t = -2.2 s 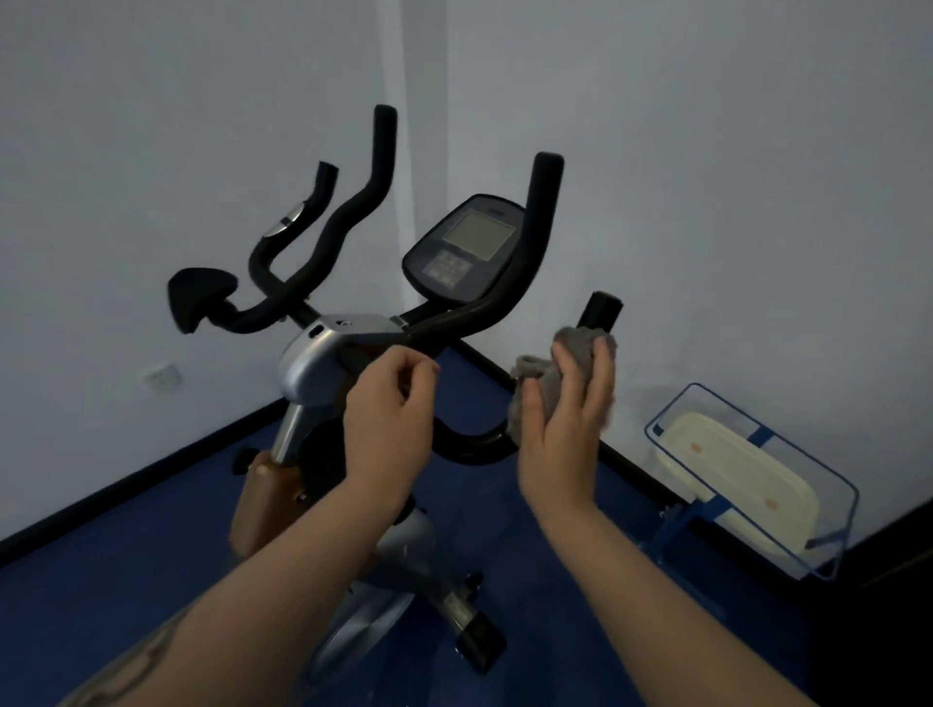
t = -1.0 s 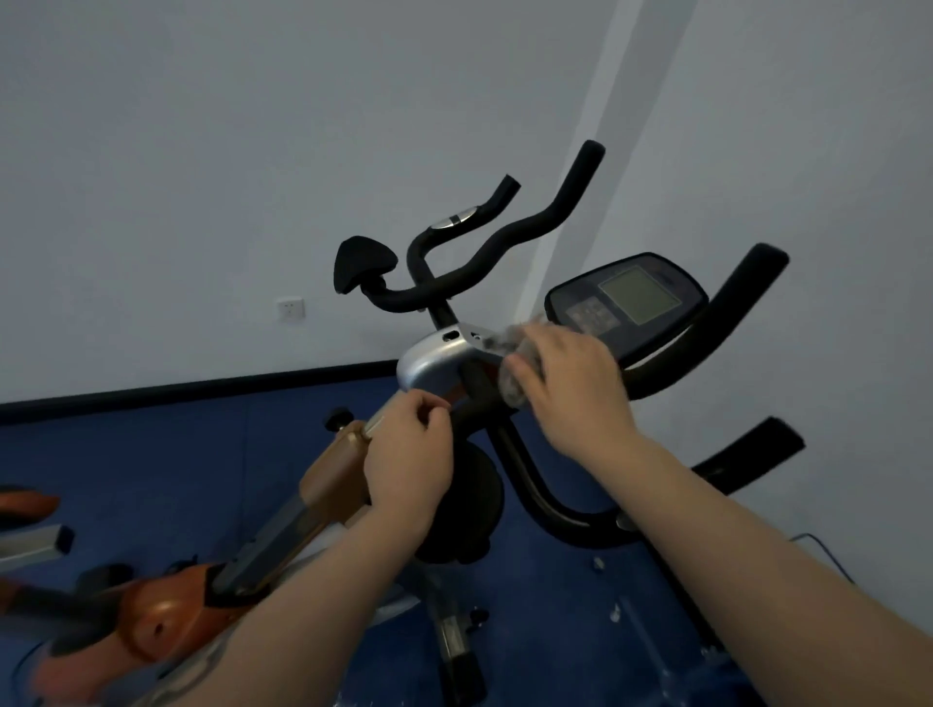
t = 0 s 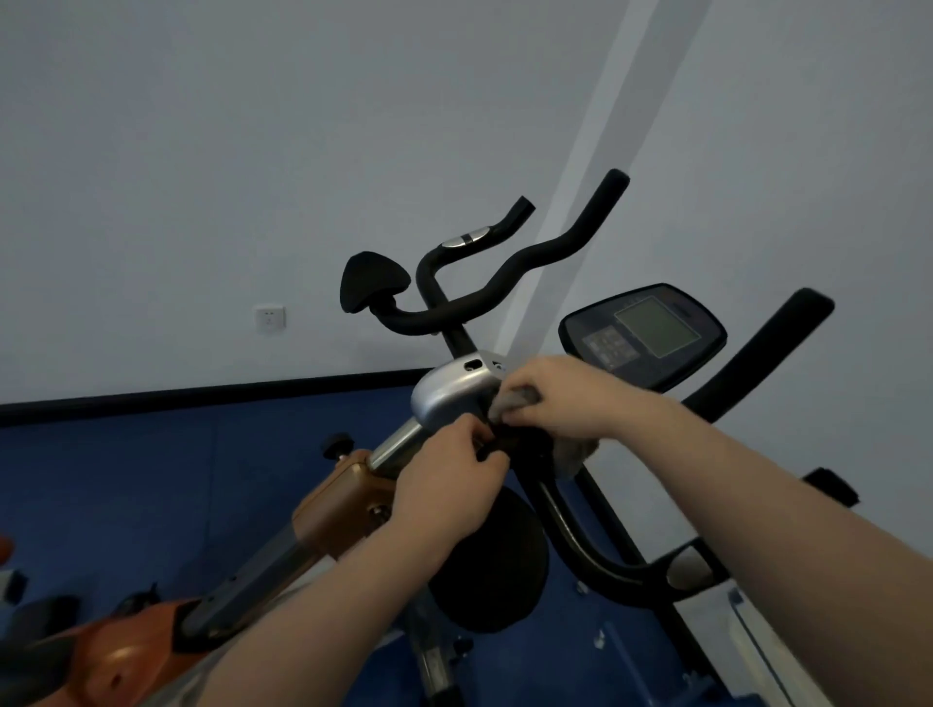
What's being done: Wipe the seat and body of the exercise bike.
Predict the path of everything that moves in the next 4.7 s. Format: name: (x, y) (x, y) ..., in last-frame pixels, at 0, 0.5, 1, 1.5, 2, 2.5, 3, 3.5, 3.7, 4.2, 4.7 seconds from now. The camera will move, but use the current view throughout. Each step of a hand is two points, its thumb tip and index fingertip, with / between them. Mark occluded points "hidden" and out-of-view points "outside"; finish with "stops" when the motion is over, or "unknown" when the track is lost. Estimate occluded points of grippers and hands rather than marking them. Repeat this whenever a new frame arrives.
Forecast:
grey cleaning cloth: (542, 415) (490, 410) (567, 425) (563, 452) (529, 410) (636, 428) (659, 442) (758, 421) (685, 397) (637, 404) (777, 366)
left hand: (500, 449)/(498, 440) (495, 450)/(497, 443) (493, 447)/(499, 442) (492, 448)/(497, 439) (493, 444)/(501, 432) (564, 388)/(573, 391) (615, 350)/(616, 349) (593, 394)/(606, 370) (555, 391)/(579, 381) (556, 385)/(583, 380) (657, 354)/(670, 360)
right hand: (499, 413)/(499, 407) (483, 421)/(477, 431) (531, 381)/(544, 392) (479, 420)/(488, 429) (529, 409)/(526, 389) (635, 362)/(628, 360) (672, 396)/(699, 416) (803, 303)/(833, 330) (596, 387)/(599, 382) (689, 327)/(650, 352) (840, 271)/(819, 251)

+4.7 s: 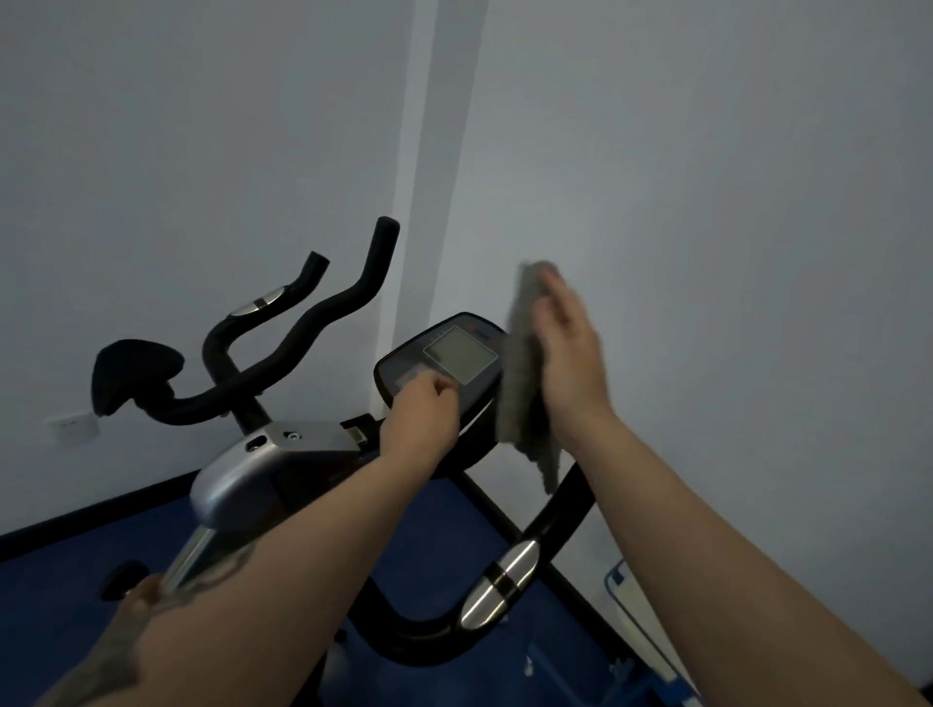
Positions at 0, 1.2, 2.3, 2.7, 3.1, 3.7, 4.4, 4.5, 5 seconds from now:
grey cleaning cloth: (523, 379) (523, 384) (457, 449) (450, 467) (411, 490) (409, 430) (397, 498) (387, 493) (426, 500)
left hand: (445, 386)/(460, 388) (436, 389)/(436, 410) (381, 494)/(386, 429) (339, 465)/(351, 446) (391, 462)/(390, 452) (371, 420)/(384, 415) (296, 472)/(317, 467) (281, 489)/(306, 480) (273, 509)/(297, 492)
right hand: (540, 289)/(529, 273) (544, 293)/(524, 306) (419, 406)/(445, 382) (420, 398)/(418, 412) (373, 408)/(361, 425) (428, 365)/(424, 359) (387, 430)/(428, 440) (369, 435)/(417, 457) (315, 459)/(334, 482)

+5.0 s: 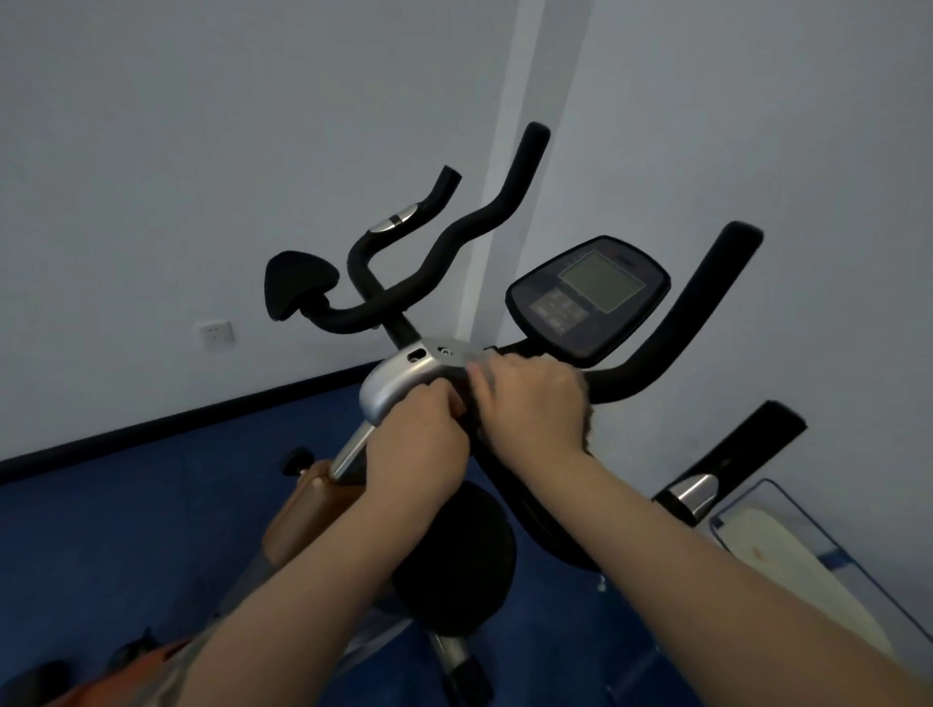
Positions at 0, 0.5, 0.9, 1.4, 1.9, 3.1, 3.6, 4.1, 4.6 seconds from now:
grey cleaning cloth: (586, 423) (541, 475) (523, 493) (528, 487) (677, 482) (752, 388) (812, 398) (689, 408) (668, 473)
left hand: (441, 415)/(458, 403) (432, 445)/(460, 420) (431, 445)/(461, 423) (493, 460)/(516, 446) (576, 483)/(572, 478) (636, 567)/(590, 526) (649, 579)/(592, 526) (646, 574)/(587, 527) (487, 480)/(531, 479)
right hand: (476, 374)/(493, 397) (531, 504)/(499, 484) (526, 511)/(513, 459) (533, 496)/(514, 472) (616, 544)/(596, 525) (751, 370)/(760, 365) (799, 378)/(813, 362) (682, 396)/(689, 402) (631, 493)/(630, 501)

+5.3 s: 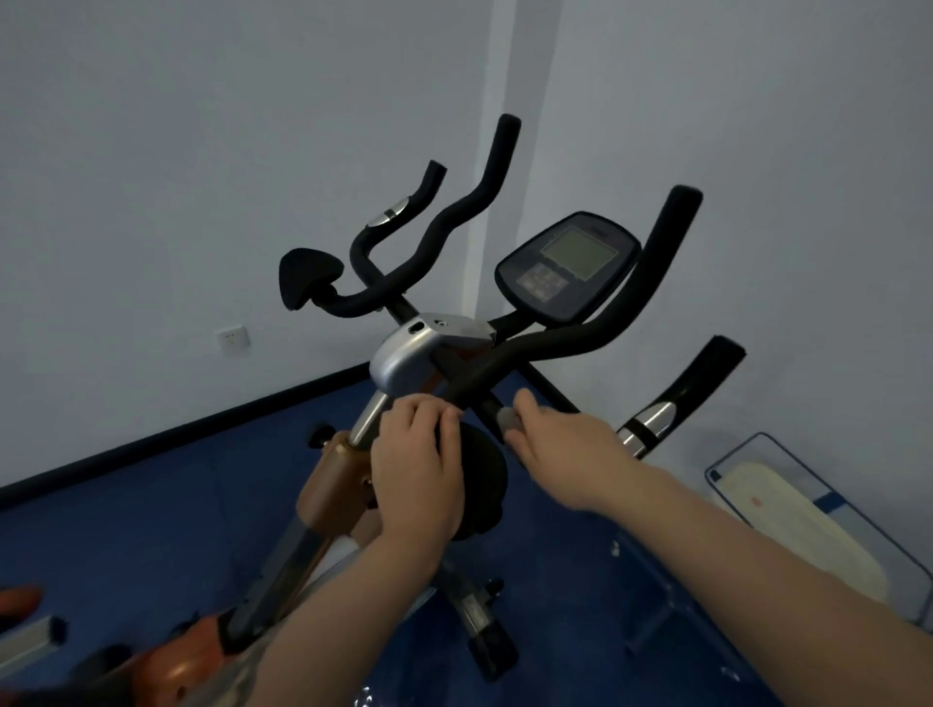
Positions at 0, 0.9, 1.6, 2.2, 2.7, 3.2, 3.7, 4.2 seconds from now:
grey cleaning cloth: (509, 421) (651, 434) (673, 427) (746, 334) (702, 366) (541, 466) (498, 399) (486, 405)
left hand: (446, 410)/(454, 419) (572, 420)/(582, 424) (556, 415)/(566, 426) (553, 417)/(562, 425) (549, 409)/(562, 421) (443, 404)/(442, 406) (408, 405)/(421, 437) (414, 410)/(425, 444)
right hand: (504, 426)/(518, 421) (627, 436)/(669, 402) (661, 420)/(681, 404) (735, 327)/(718, 324) (649, 404)/(630, 395) (554, 474)/(528, 432) (509, 413)/(518, 410) (498, 413)/(493, 390)

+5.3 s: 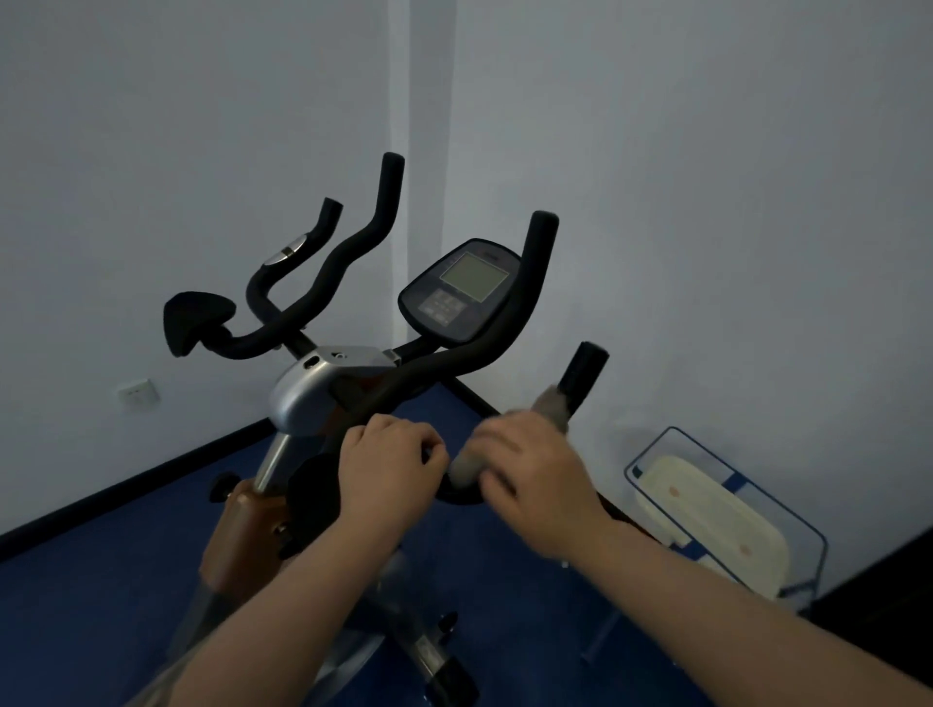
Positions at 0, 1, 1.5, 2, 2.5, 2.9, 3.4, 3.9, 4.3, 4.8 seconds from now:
grey cleaning cloth: (510, 430) (579, 327) (581, 425) (542, 425) (452, 455) (402, 442) (396, 436) (405, 451) (417, 453) (395, 421)
left hand: (439, 434)/(444, 441) (431, 433)/(438, 444) (440, 433)/(447, 442) (387, 435)/(391, 430) (371, 433)/(377, 422) (357, 431)/(375, 416) (359, 434)/(375, 420) (359, 436)/(376, 422) (358, 437)/(376, 420) (355, 435)/(369, 407)
right hand: (487, 468)/(474, 457) (573, 343)/(586, 313) (568, 425)/(560, 424) (525, 437)/(554, 421) (411, 463)/(424, 430) (402, 437)/(421, 429) (384, 418)/(400, 427) (396, 458)/(405, 433) (405, 447)/(429, 444) (388, 421)/(403, 420)

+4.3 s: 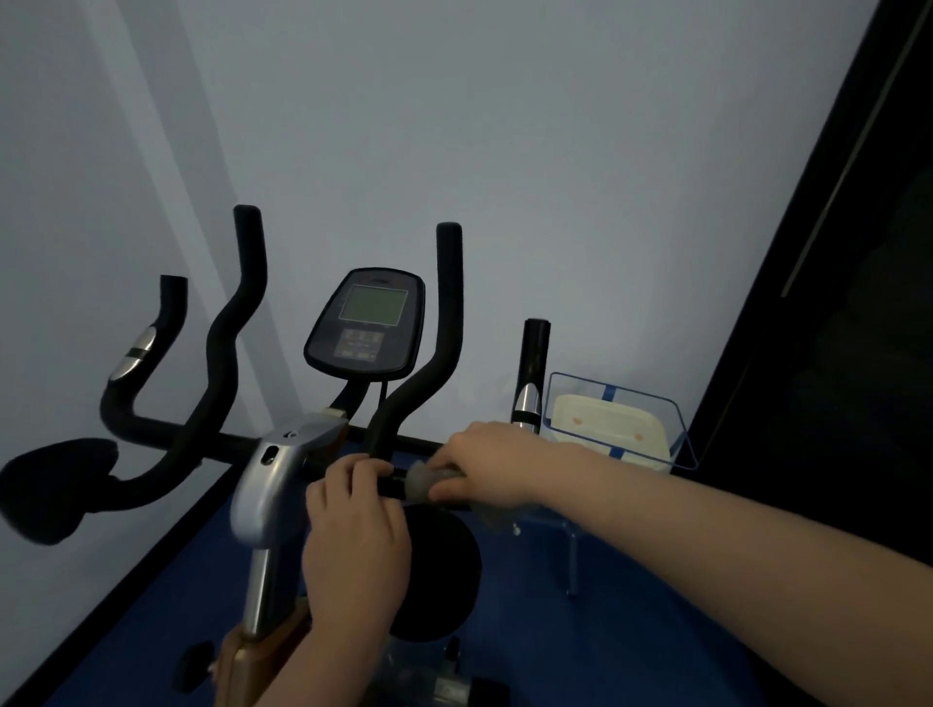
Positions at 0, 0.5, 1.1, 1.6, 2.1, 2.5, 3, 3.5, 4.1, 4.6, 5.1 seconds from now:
grey cleaning cloth: (434, 484) (395, 468) (496, 413) (530, 394) (531, 345) (477, 469) (494, 449) (407, 474) (431, 487) (398, 476) (433, 492)
left hand: (381, 498)/(390, 473) (378, 498)/(377, 464) (377, 498)/(383, 468) (470, 461)/(475, 448) (452, 465)/(469, 459) (396, 490)/(402, 475) (376, 499)/(374, 504) (371, 502)/(370, 506) (361, 506)/(346, 517) (351, 510)/(357, 521) (354, 514)/(363, 520)
right hand: (425, 484)/(437, 471) (394, 470)/(397, 464) (490, 433)/(485, 410) (545, 369)/(534, 373) (513, 368)/(498, 338) (493, 456)/(478, 466) (488, 510)/(440, 490) (419, 470)/(399, 456) (460, 516)/(412, 476) (412, 478)/(393, 459) (452, 496)/(414, 474)

